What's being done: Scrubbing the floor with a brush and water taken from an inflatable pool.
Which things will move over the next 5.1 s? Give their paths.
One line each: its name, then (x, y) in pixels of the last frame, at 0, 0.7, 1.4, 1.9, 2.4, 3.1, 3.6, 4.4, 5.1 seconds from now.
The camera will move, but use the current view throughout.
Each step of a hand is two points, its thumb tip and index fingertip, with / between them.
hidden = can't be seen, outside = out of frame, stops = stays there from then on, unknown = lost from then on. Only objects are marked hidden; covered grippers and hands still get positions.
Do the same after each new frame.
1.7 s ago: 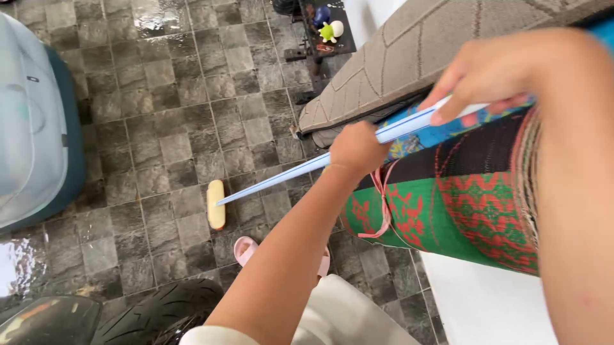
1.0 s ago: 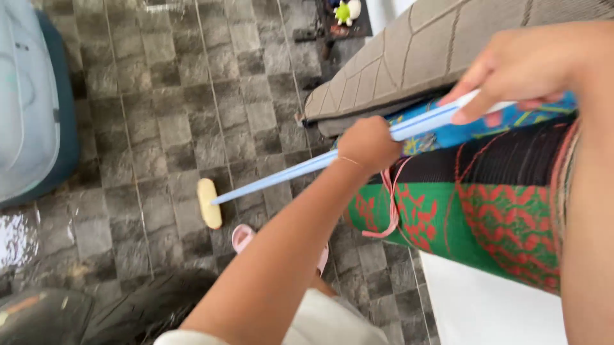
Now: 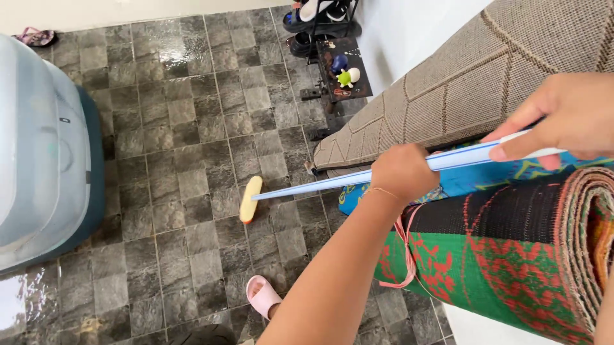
long-handled scrub brush with blue pole and yellow head: (350, 179) (256, 232) (205, 242) (319, 147) (338, 123) (387, 132) (244, 108) (260, 92) outside
left hand: (426, 172)/(417, 169) (331, 223)/(323, 221) (283, 203)/(276, 217) (388, 121)/(385, 119) (405, 97)/(396, 109) (476, 131)/(462, 133) (294, 147)/(299, 140) (302, 142)/(307, 140) (310, 71)/(321, 61)
right hand: (495, 159)/(487, 147) (367, 222)/(361, 208) (303, 218)/(307, 209) (442, 96)/(435, 89) (453, 82)/(443, 75) (543, 124)/(534, 119) (325, 134)/(325, 132) (330, 134)/(329, 135) (325, 57)/(328, 52)

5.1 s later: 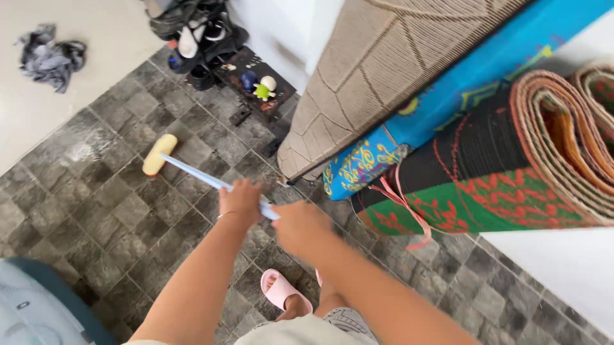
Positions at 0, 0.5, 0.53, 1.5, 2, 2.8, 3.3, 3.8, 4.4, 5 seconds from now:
long-handled scrub brush with blue pole and yellow head: (208, 179) (335, 164) (329, 164) (352, 205) (208, 208) (262, 272) (235, 239) (196, 181) (208, 172) (195, 127)
left hand: (261, 208)/(262, 190) (384, 184)/(381, 183) (375, 186)/(374, 185) (425, 238)/(424, 233) (256, 236)/(262, 230) (315, 317)/(328, 315) (273, 295)/(285, 296) (242, 224)/(255, 224) (257, 210)/(256, 211) (257, 150)/(251, 155)
right hand: (281, 222)/(276, 209) (422, 181)/(421, 183) (416, 185)/(415, 186) outside/(603, 299) (308, 259)/(297, 267) outside outside (297, 257)/(277, 271) (294, 238)/(277, 256) (285, 113)/(273, 142)

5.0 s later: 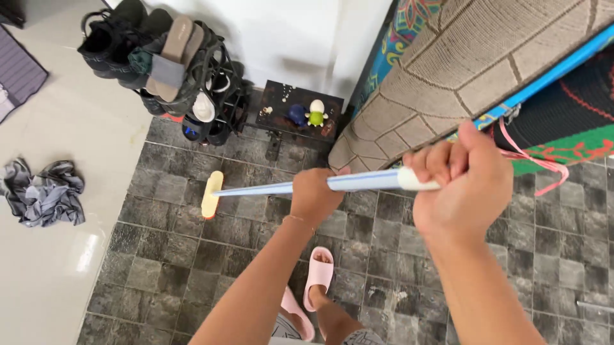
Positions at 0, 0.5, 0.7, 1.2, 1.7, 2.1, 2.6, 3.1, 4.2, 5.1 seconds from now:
long-handled scrub brush with blue pole and yellow head: (283, 188) (156, 150) (127, 119) (117, 103) (129, 105) (117, 96) (58, 82) (81, 101) (115, 107) (139, 154)
left hand: (345, 174)/(335, 182) (230, 157)/(220, 166) (211, 121)/(200, 136) (211, 122)/(201, 129) (215, 134)/(212, 134) (204, 132)/(203, 129) (158, 111)/(158, 104) (179, 120)/(172, 127) (208, 115)/(199, 128) (216, 131)/(211, 146)
right hand: (464, 127)/(460, 173) (267, 136)/(259, 165) (233, 81)/(229, 117) (183, 69)/(170, 108) (214, 69)/(202, 105) (169, 81)/(160, 123) (125, 54)/(122, 88) (165, 77)/(156, 106) (177, 52)/(173, 94) (256, 36)/(259, 68)

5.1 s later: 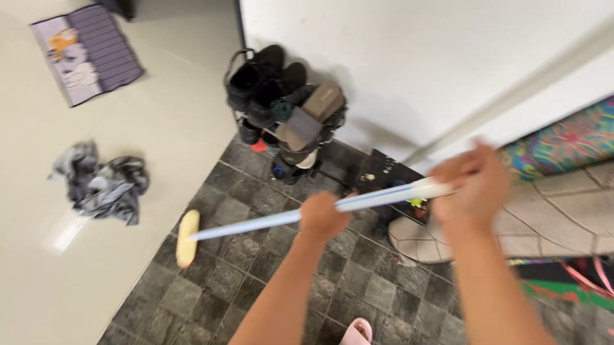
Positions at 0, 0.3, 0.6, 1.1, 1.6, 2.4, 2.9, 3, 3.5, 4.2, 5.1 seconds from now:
long-handled scrub brush with blue pole and yellow head: (288, 218) (227, 316) (325, 290) outside outside outside outside outside outside outside outside
left hand: (350, 203)/(336, 215) (292, 271)/(285, 289) (374, 247)/(369, 255) outside (368, 322)/(362, 320) outside outside outside outside outside outside
right hand: (479, 148)/(475, 175) (348, 237)/(357, 260) (494, 148)/(514, 182) outside (442, 223)/(455, 240) (292, 321)/(325, 335) outside outside outside outside outside

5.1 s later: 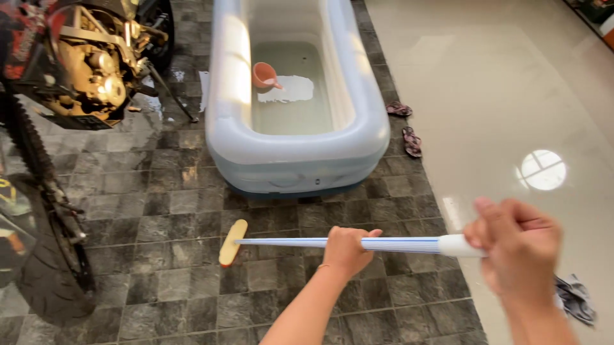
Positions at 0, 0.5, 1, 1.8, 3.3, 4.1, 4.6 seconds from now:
long-handled scrub brush with blue pole and yellow head: (317, 242) (223, 247) (229, 224) (442, 160) (309, 193) (308, 211) (388, 145)
left hand: (378, 234)/(364, 250) (282, 244)/(280, 247) (288, 212)/(285, 214) (485, 152)/(471, 167) (333, 188)/(326, 191) (334, 200)/(328, 215) (415, 141)/(410, 144)
right hand: (481, 203)/(497, 240) (323, 212)/(336, 239) (324, 146)/(343, 172) outside (372, 116)/(389, 126) (379, 141)/(397, 152) (505, 38)/(528, 53)

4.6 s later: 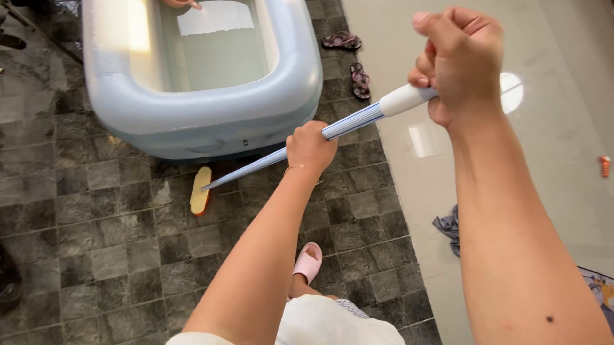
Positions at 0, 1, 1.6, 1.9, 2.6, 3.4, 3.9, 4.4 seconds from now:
long-handled scrub brush with blue pole and yellow head: (278, 156) (264, 183) (248, 214) (347, 179) (184, 210) (213, 104) (254, 105) (208, 129)
left hand: (330, 135)/(326, 137) (336, 170)/(328, 173) (316, 196)/(309, 198) (411, 159)/(402, 166) (235, 183)/(231, 188) (240, 90)/(240, 98) (256, 84)/(256, 90) (214, 98)/(214, 104)
right hand: (416, 18)/(442, 51) (420, 76)/(421, 107) (372, 119)/(383, 140) (561, 26)/(583, 72) (249, 125)/(273, 129) (262, 1)/(266, 12) outside outside/(209, 7)

